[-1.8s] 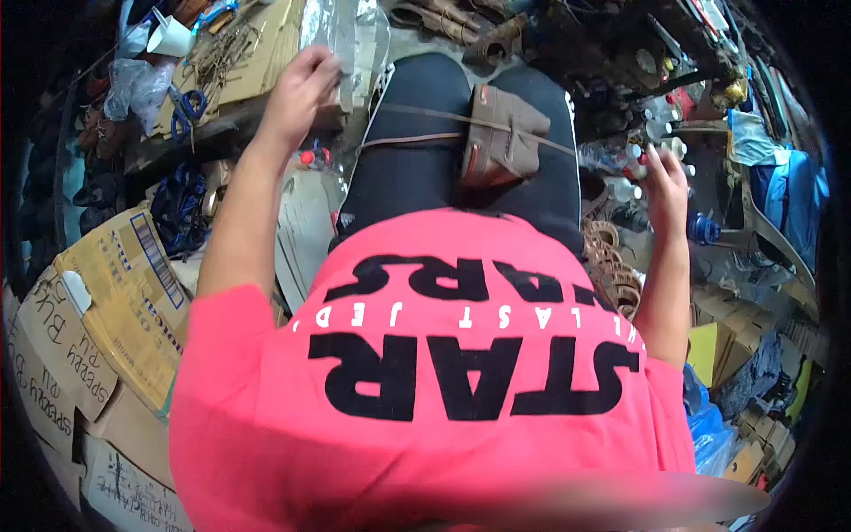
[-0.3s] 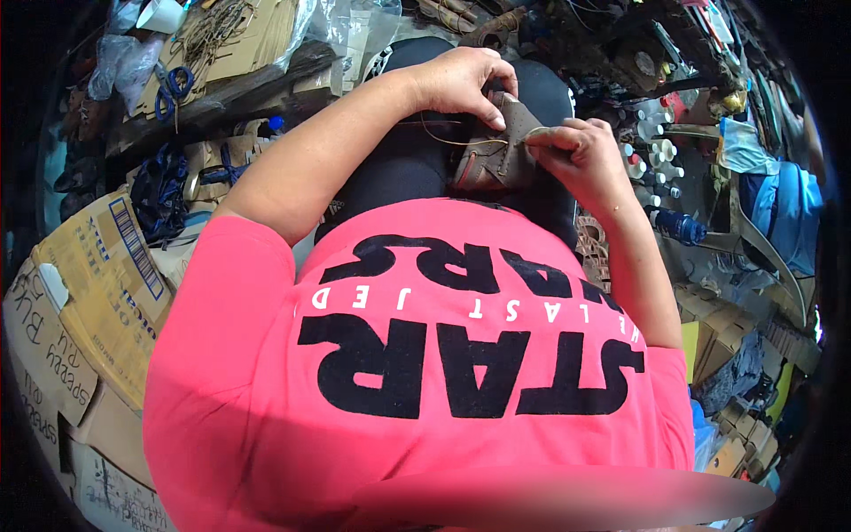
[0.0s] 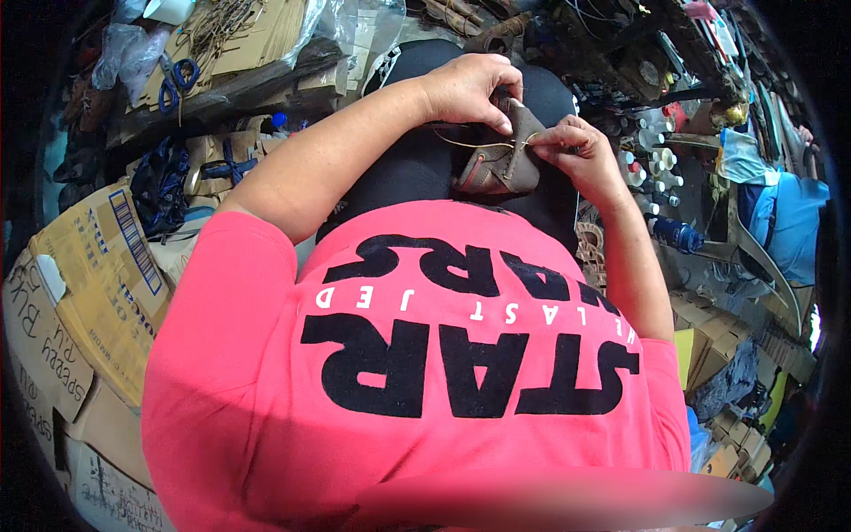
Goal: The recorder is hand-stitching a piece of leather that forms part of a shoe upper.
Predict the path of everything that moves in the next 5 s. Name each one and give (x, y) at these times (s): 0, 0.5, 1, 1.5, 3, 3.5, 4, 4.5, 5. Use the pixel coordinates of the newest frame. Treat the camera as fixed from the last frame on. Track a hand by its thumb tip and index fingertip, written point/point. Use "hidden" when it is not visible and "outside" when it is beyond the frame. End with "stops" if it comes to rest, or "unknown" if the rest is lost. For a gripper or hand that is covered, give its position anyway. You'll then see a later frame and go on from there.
tan stitching thread: (484, 145) (491, 155) (491, 158) (489, 157) (518, 137) (499, 125) (493, 126) (495, 134) (493, 135)
metal sewing needle: (525, 142) (522, 143) (521, 143) (517, 140) hidden (447, 45) hidden hidden hidden
metal sewing needle: hidden (509, 131) (511, 145) (506, 139) hidden (603, 106) (568, 121) (535, 136) (529, 135)
left hand: (503, 130)/(513, 102) (476, 123)/(495, 119) (491, 140)/(504, 138) (476, 135)/(499, 131) (471, 133)/(487, 135) (444, 27)/(453, 26) (380, 26)/(386, 18) (505, 120)/(515, 95) (502, 122)/(515, 100)
right hand: (538, 152)/(533, 140) (548, 160)/(532, 146) (551, 158)/(529, 142) (536, 158)/(523, 140) (543, 148)/(537, 145) (636, 103)/(616, 100) (627, 156)/(621, 142) (552, 149)/(551, 140) (542, 148)/(538, 135)

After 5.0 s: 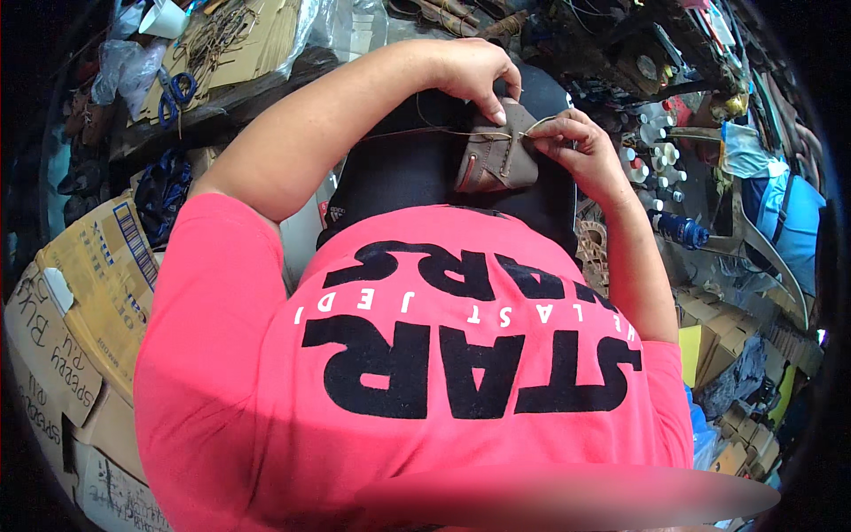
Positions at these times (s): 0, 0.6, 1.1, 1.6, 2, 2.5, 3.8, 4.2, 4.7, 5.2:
tan stitching thread: (487, 136) (485, 136) (487, 137) (487, 136) (486, 142) (490, 140) (506, 130) (514, 132) (493, 128) (487, 120)
metal sewing needle: hidden hidden (498, 127) (502, 130) (498, 136) (502, 132) (533, 132) (564, 122) (603, 111) hidden
metal sewing needle: (523, 134) (521, 137) (519, 135) (518, 134) (515, 138) (514, 134) (489, 126) (458, 92) (408, 46) hidden
left hand: (495, 122)/(508, 99) (470, 103)/(506, 87) (475, 119)/(483, 114) (466, 120)/(485, 116) (469, 134)/(486, 125) (478, 135)/(491, 124) (474, 123)/(472, 119) (479, 126)/(483, 123) (394, 53)/(394, 58) (321, 45)/(319, 56)
right hand: (537, 146)/(532, 134) (548, 155)/(533, 139) (551, 147)/(526, 131) (539, 151)/(523, 134) (535, 152)/(523, 137) (530, 149)/(522, 130) (538, 145)/(549, 140) (533, 142)/(533, 137) (629, 108)/(617, 104) (658, 151)/(653, 155)

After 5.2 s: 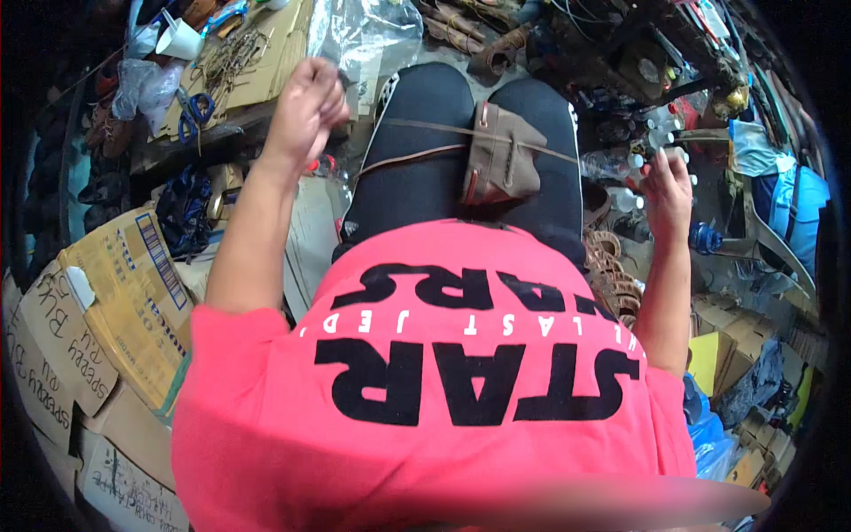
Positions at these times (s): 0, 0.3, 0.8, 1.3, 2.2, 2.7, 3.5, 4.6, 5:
brown leather shoe upper: (504, 156) (503, 161) (499, 179) (499, 182) (494, 178) (494, 178) (496, 177) (496, 174) (495, 180)
tan stitching thread: (488, 136) (493, 135) (486, 162) (486, 163) (486, 166) (485, 171) (484, 171) (489, 166) (511, 165)
metal sewing needle: hidden hidden hidden (530, 166) (519, 169) (520, 161) (518, 163) (480, 155) (467, 129)
metal sewing needle: hidden hidden hidden hidden hidden (499, 156) (502, 161) (530, 164) (565, 134)
left hand: (328, 70)/(326, 81) (492, 133)/(506, 105) (493, 154)/(501, 125) (495, 155)/(505, 127) (493, 139)/(505, 110) (474, 148)/(480, 142) (464, 152)/(488, 155) (464, 155)/(462, 148) (465, 161)/(471, 160)
right hand: (660, 154)/(656, 159) (542, 145)/(523, 122) (565, 165)/(558, 149) (546, 180)/(540, 168) (528, 178)/(525, 165) (547, 173)/(526, 161) (538, 180)/(522, 166) (542, 173)/(549, 168) (541, 174)/(536, 167)

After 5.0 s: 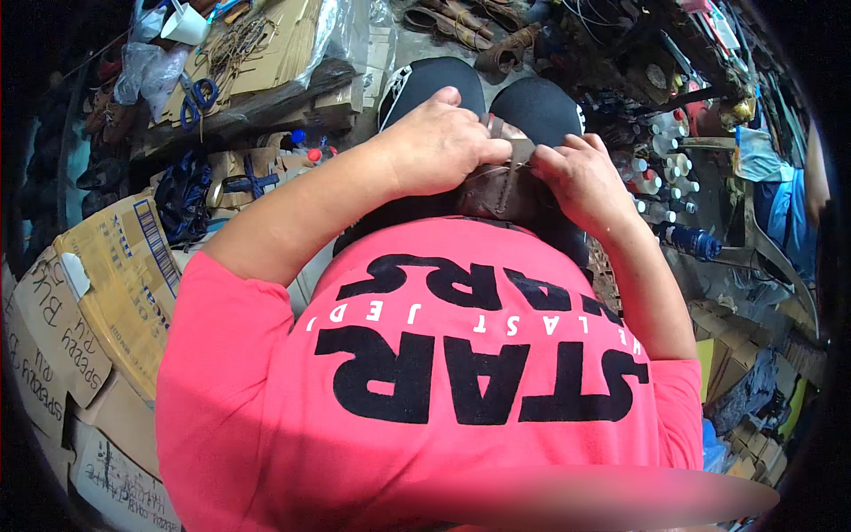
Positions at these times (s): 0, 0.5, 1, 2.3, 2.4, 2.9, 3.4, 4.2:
tan stitching thread: (519, 164) (496, 152) (497, 143) (490, 148) (490, 149) (498, 154) stops
metal sewing needle: (478, 124) (456, 75) hidden hidden hidden (513, 146) stops
metal sewing needle: (575, 136) (627, 98) hidden (525, 156) (523, 157) (529, 154) stops
left hand: (473, 157)/(479, 157) (444, 32)/(460, 48) (438, 76)/(443, 71) (507, 143)/(519, 123) (506, 140)/(520, 122) (489, 139)/(498, 137) (486, 138)/(496, 140) (482, 145)/(498, 139)
right hand: (548, 175)/(543, 167) (627, 105)/(612, 104) (617, 161)/(612, 146) (530, 161)/(533, 152) (527, 163)/(533, 153) (564, 177)/(534, 156) (564, 178)/(534, 154) (542, 165)/(534, 147)

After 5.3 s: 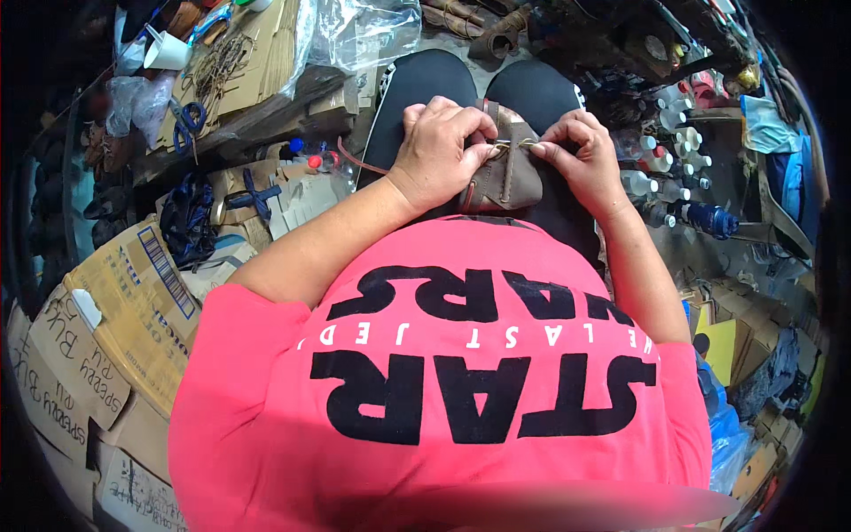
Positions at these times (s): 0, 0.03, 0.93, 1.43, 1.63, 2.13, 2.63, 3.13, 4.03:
brown leather shoe upper: (505, 164) (505, 164) (505, 167) (505, 160) (505, 160) (505, 160) (501, 182) stops
tan stitching thread: (507, 145) (506, 145) (513, 140) (499, 135) (487, 134) (491, 136) (491, 136) (491, 162) (490, 166)
metal sewing needle: (528, 145) (528, 145) (586, 132) (619, 126) (604, 96) (582, 119) (562, 141) (543, 161) (536, 161)
metal sewing needle: (500, 145) (500, 145) hidden hidden (436, 80) hidden hidden hidden hidden
left hand: (487, 151)/(488, 137) (487, 151)/(488, 137) (482, 139)/(489, 136) (361, 96)/(364, 96) (421, 26)/(438, 18) (491, 111)/(507, 86) (491, 154)/(506, 126) (505, 155)/(511, 130) (505, 155)/(509, 131)
right hand: (536, 148)/(546, 142) (535, 148)/(545, 142) (547, 146)/(548, 141) (648, 123)/(637, 118) (628, 75)/(608, 83) (555, 121)/(537, 91) (567, 160)/(554, 133) (554, 169)/(554, 163) (547, 163)/(548, 156)

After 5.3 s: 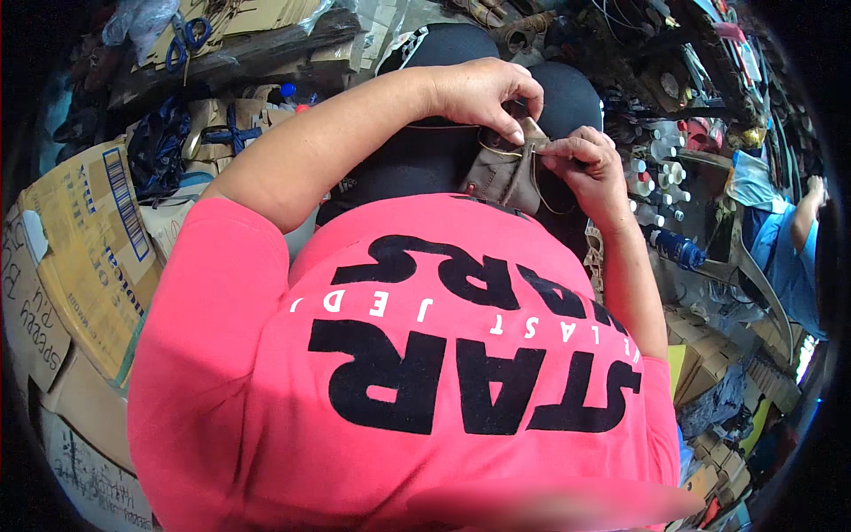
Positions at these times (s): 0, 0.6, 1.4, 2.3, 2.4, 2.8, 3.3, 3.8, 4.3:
left hand: (513, 142)/(528, 119) (488, 124)/(504, 125) (479, 135)/(503, 136) (471, 146)/(498, 144) (465, 135)/(493, 133) (473, 130)/(499, 134) (489, 135)/(506, 134) (494, 150)/(503, 137) (507, 132)/(508, 126)

